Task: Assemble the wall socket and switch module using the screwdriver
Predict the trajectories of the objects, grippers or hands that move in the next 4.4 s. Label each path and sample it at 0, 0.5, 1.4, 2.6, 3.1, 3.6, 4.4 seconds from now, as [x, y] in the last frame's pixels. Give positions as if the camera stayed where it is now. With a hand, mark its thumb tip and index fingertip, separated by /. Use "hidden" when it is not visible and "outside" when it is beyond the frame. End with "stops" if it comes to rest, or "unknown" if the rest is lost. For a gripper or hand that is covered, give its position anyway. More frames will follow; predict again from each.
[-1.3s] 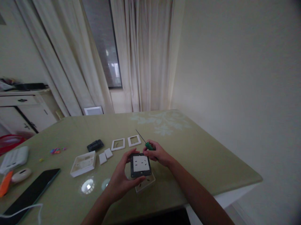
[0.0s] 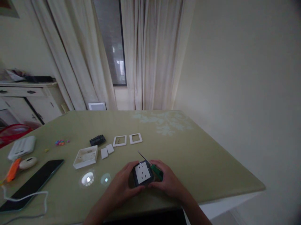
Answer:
green-handled screwdriver: [151, 166] [152, 165] [158, 161] [160, 161] stops
small metal screw: hidden hidden hidden [137, 151] [135, 167] [137, 171] hidden
left hand: [141, 186]/[140, 164] [141, 185]/[141, 165] [137, 142]/[135, 140] [134, 151]/[135, 152] [134, 167]/[136, 170] [135, 169]/[137, 172] [131, 173]/[137, 178]
right hand: [148, 187]/[147, 162] [147, 185]/[148, 162] [153, 167]/[153, 160] [156, 164]/[155, 161] stops

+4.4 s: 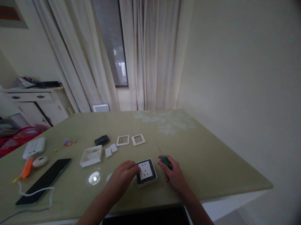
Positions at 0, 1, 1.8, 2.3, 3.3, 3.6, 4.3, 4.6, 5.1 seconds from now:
green-handled screwdriver: [163, 157] [163, 158] [161, 153] [147, 154] [141, 155] [139, 155] [140, 157] [141, 156] [138, 156]
left hand: [135, 171]/[140, 175] [138, 174]/[141, 180] [144, 182]/[142, 161] [145, 184]/[143, 163] [145, 182]/[142, 164] stops
right hand: [159, 161]/[158, 159] [159, 161]/[158, 159] [165, 145]/[167, 142] [145, 143]/[146, 144] [133, 150]/[136, 150] [136, 150]/[127, 145] [132, 153]/[130, 147] [133, 154]/[131, 144] [135, 152]/[126, 143]

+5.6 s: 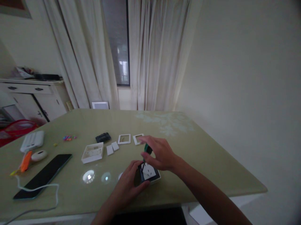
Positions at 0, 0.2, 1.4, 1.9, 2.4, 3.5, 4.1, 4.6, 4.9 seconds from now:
green-handled screwdriver: [146, 154] [147, 154] [144, 154] [141, 152] [155, 148] [163, 145] [155, 150] [153, 150] [150, 153]
right hand: [142, 151]/[137, 142] [140, 151]/[136, 140] [136, 155]/[133, 141] [136, 156]/[132, 141] [153, 136]/[157, 135] [165, 131]/[167, 136] [153, 137]/[157, 140] [151, 138]/[155, 140] [148, 142]/[152, 142]

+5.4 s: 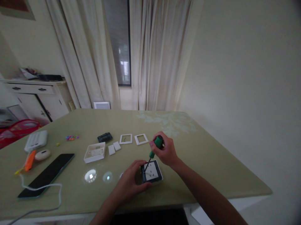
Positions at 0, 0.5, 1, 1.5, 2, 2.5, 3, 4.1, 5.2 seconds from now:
green-handled screwdriver: [153, 153] [150, 154] [147, 154] [144, 156] [148, 155] stops
right hand: [150, 142]/[154, 142] [146, 147]/[149, 144] [147, 148]/[137, 142] [141, 155]/[134, 142] [142, 151]/[138, 141] [141, 151]/[138, 144] [143, 149]/[136, 142] [144, 151]/[134, 140] [139, 153]/[140, 144]

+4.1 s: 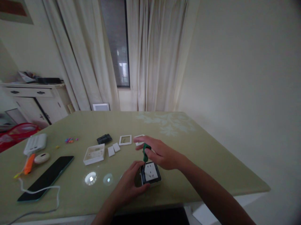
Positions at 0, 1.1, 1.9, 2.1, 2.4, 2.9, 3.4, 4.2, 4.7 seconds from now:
green-handled screwdriver: [146, 156] [147, 155] [145, 156] [143, 154] [145, 156] [144, 154] [142, 156] [157, 139] [166, 142]
right hand: [142, 151]/[132, 141] [138, 153]/[138, 145] [138, 155]/[136, 146] [141, 153]/[133, 138] [139, 155]/[136, 143] [142, 152]/[134, 142] [143, 157]/[134, 145] [158, 132]/[159, 130] [170, 132]/[168, 133]

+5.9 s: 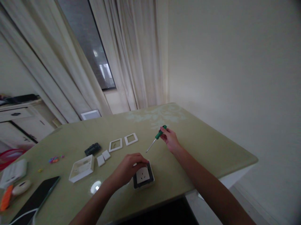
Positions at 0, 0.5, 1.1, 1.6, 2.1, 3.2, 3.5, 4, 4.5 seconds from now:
socket module with white face and dark rim: [142, 174] [142, 174] [146, 177] [146, 177] [152, 177] [152, 168] [154, 176] stops
white square mounting box: [145, 186] [145, 186] [146, 186] [146, 186] [151, 185] [156, 179] [154, 186] stops
left hand: [146, 163]/[150, 165] [147, 166]/[151, 171] [150, 169]/[149, 170] [153, 172]/[150, 170] [152, 172]/[153, 174] [153, 174]/[156, 177] [152, 172]/[155, 173] [153, 170]/[154, 172] [154, 168]/[154, 171]

